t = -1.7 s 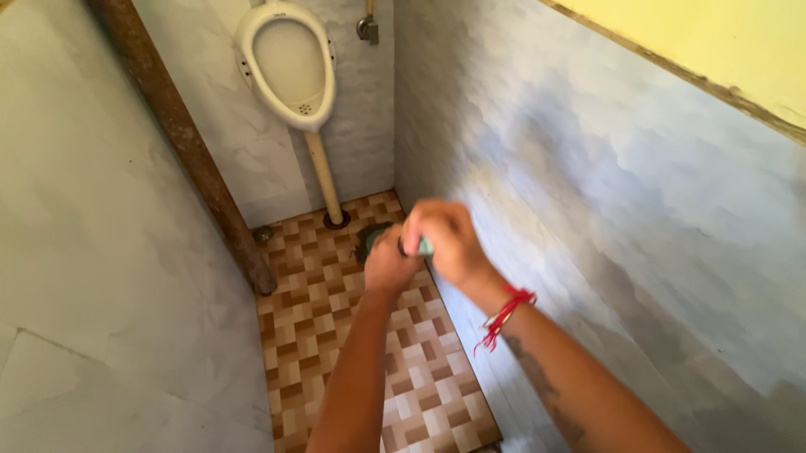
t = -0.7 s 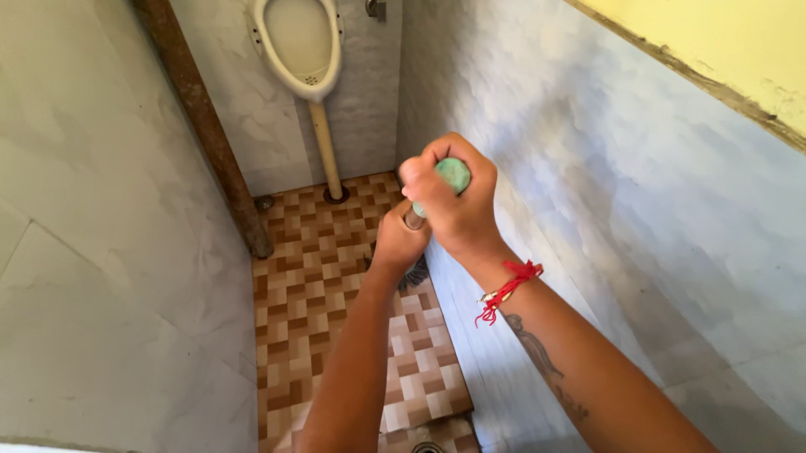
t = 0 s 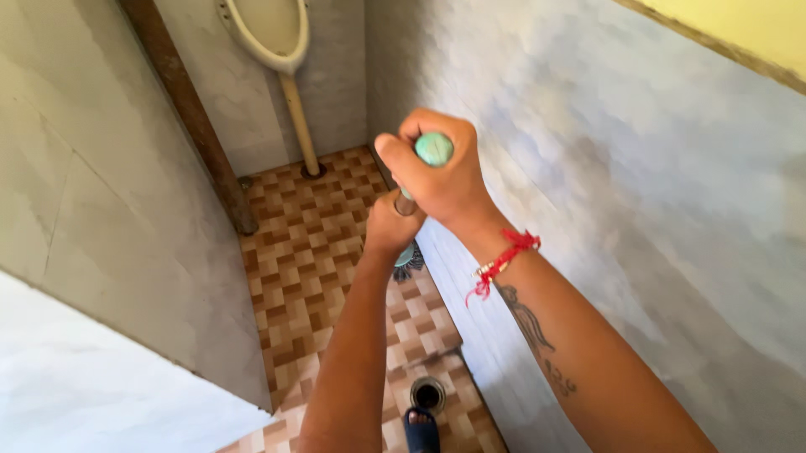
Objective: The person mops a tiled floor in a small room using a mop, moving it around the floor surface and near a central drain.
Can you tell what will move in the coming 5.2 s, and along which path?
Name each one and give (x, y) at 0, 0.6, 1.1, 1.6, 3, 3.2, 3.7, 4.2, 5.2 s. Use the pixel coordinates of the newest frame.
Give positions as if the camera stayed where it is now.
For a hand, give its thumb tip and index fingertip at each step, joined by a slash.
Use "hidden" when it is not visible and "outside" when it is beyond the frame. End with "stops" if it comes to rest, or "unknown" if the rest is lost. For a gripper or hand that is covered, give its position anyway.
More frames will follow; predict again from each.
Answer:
mop with green grip and round head: (405, 204) (479, 312) (595, 417) outside outside outside outside (221, 383) (208, 349)
left hand: (431, 204)/(419, 199) (505, 287)/(474, 302) (579, 344)/(548, 359) (626, 410)/(576, 416) outside outside outside (279, 380)/(280, 367) (280, 342)/(277, 333)
right hand: (387, 144)/(408, 165) (525, 209)/(561, 262) (805, 446)/outside unknown

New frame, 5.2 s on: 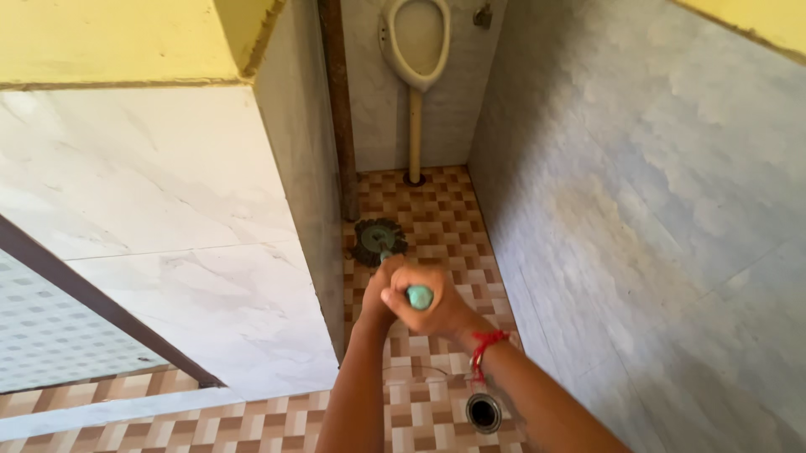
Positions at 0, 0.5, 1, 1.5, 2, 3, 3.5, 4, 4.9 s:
mop with green grip and round head: (385, 255) (389, 239) (381, 213) (419, 179) (422, 166) (397, 163) (418, 122) (395, 159) (390, 144)
left hand: (414, 275)/(411, 268) (422, 241)/(418, 235) (412, 239)/(407, 236) (448, 205)/(438, 200) (455, 188)/(448, 189) (427, 191)/(421, 189) (434, 121)/(430, 122) (411, 192)/(409, 191) (407, 178)/(405, 177)
right hand: (384, 294)/(400, 300) (371, 212)/(387, 232) (382, 235)/(392, 238) (444, 189)/(446, 191) (462, 169)/(463, 173) (424, 185)/(425, 187) (419, 101)/(422, 111) (401, 191)/(406, 189) (393, 172)/(402, 173)

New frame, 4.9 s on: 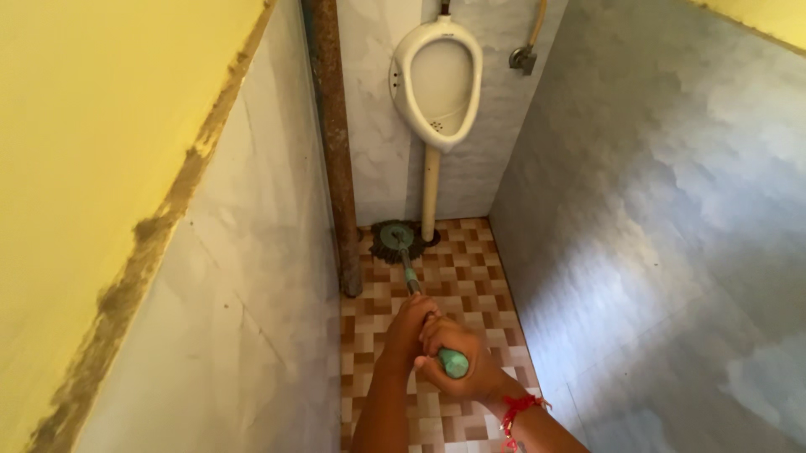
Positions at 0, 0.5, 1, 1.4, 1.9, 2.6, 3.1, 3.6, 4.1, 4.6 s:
mop with green grip and round head: (411, 277) (421, 262) (421, 279) (444, 330) (474, 383) (510, 401) (572, 336) (515, 294) (514, 261) (484, 255)
left hand: (437, 318)/(433, 317) (477, 282)/(462, 272) (450, 315)/(446, 315) (465, 333)/(464, 319) (494, 372)/(481, 345) (516, 383)/(501, 358) (554, 323)/(548, 307) (532, 327)/(530, 308) (555, 266)/(547, 260) (504, 287)/(505, 282)
right hand: (420, 361)/(436, 360) (434, 274)/(445, 287) (434, 362)/(452, 362) (459, 385)/(481, 393) outside outside (635, 323)/(649, 350) (539, 356)/(547, 352) (550, 269)/(556, 275) (495, 314)/(503, 306)

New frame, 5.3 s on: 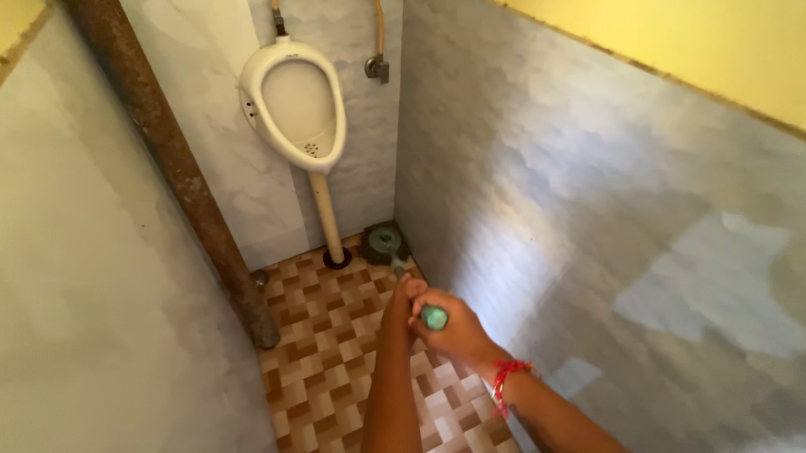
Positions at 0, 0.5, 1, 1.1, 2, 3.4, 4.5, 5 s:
mop with green grip and round head: (399, 268) (444, 270) (428, 265) (424, 262) (462, 262) (476, 236) (484, 365) outside
left hand: (426, 295)/(423, 284) (462, 275)/(454, 264) (462, 282)/(453, 274) (456, 284)/(446, 278) (511, 262)/(502, 258) (487, 238)/(488, 228) (492, 382)/(485, 360) outside
right hand: (414, 326)/(419, 318) (454, 294)/(461, 284) (453, 306)/(460, 301) (449, 303)/(458, 297) (525, 268)/(530, 269) (493, 239)/(496, 238) outside outside

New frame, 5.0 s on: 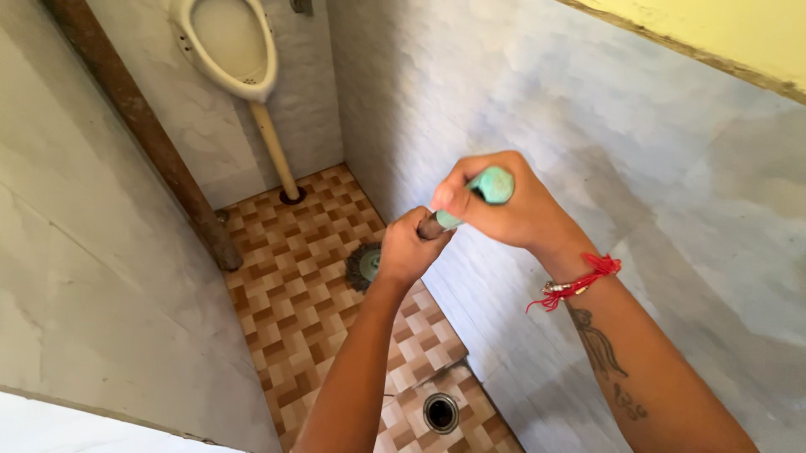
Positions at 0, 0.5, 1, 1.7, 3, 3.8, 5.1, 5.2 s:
mop with green grip and round head: (429, 228) (416, 293) (536, 309) (640, 352) outside outside outside outside
left hand: (452, 231)/(429, 234) (424, 293)/(418, 282) (515, 292)/(501, 285) (608, 308)/(564, 321) (481, 406)/(456, 397) (631, 435)/(589, 431) outside outside
right hand: (439, 196)/(451, 209) (429, 347)/(450, 353) (641, 275)/(651, 305) outside unknown

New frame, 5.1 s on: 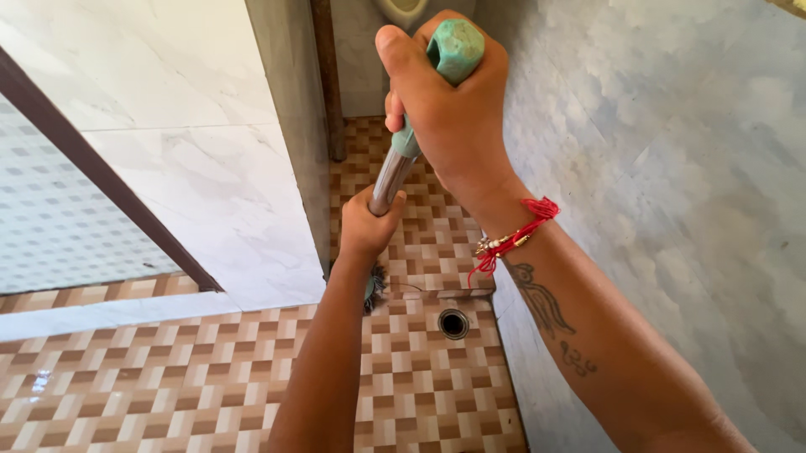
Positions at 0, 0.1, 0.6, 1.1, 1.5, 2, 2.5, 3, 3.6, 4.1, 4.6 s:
mop with green grip and round head: (388, 186) (400, 188) (500, 199) (503, 194) (435, 187) (365, 211) (474, 204) (514, 195) (409, 175) (360, 156) (334, 205)
left hand: (402, 196)/(392, 206) (412, 197)/(401, 209) (505, 206)/(491, 220) (513, 208)/(489, 226) (452, 204)/(430, 219) (388, 221)/(372, 233) (487, 217)/(471, 230) (525, 213)/(503, 223) (421, 197)/(406, 200) (379, 186)/(365, 191) (345, 234)/(339, 220)
right hand: (387, 37)/(416, 77) (404, 37)/(433, 76) (530, 50)/(558, 88) (525, 64)/(544, 92) (439, 38)/(464, 76) (348, 82)/(381, 112) (487, 56)/(519, 90) (551, 59)/(572, 83) (433, 22)/(453, 49) (345, 10)/(371, 34) (296, 218)/(315, 225)

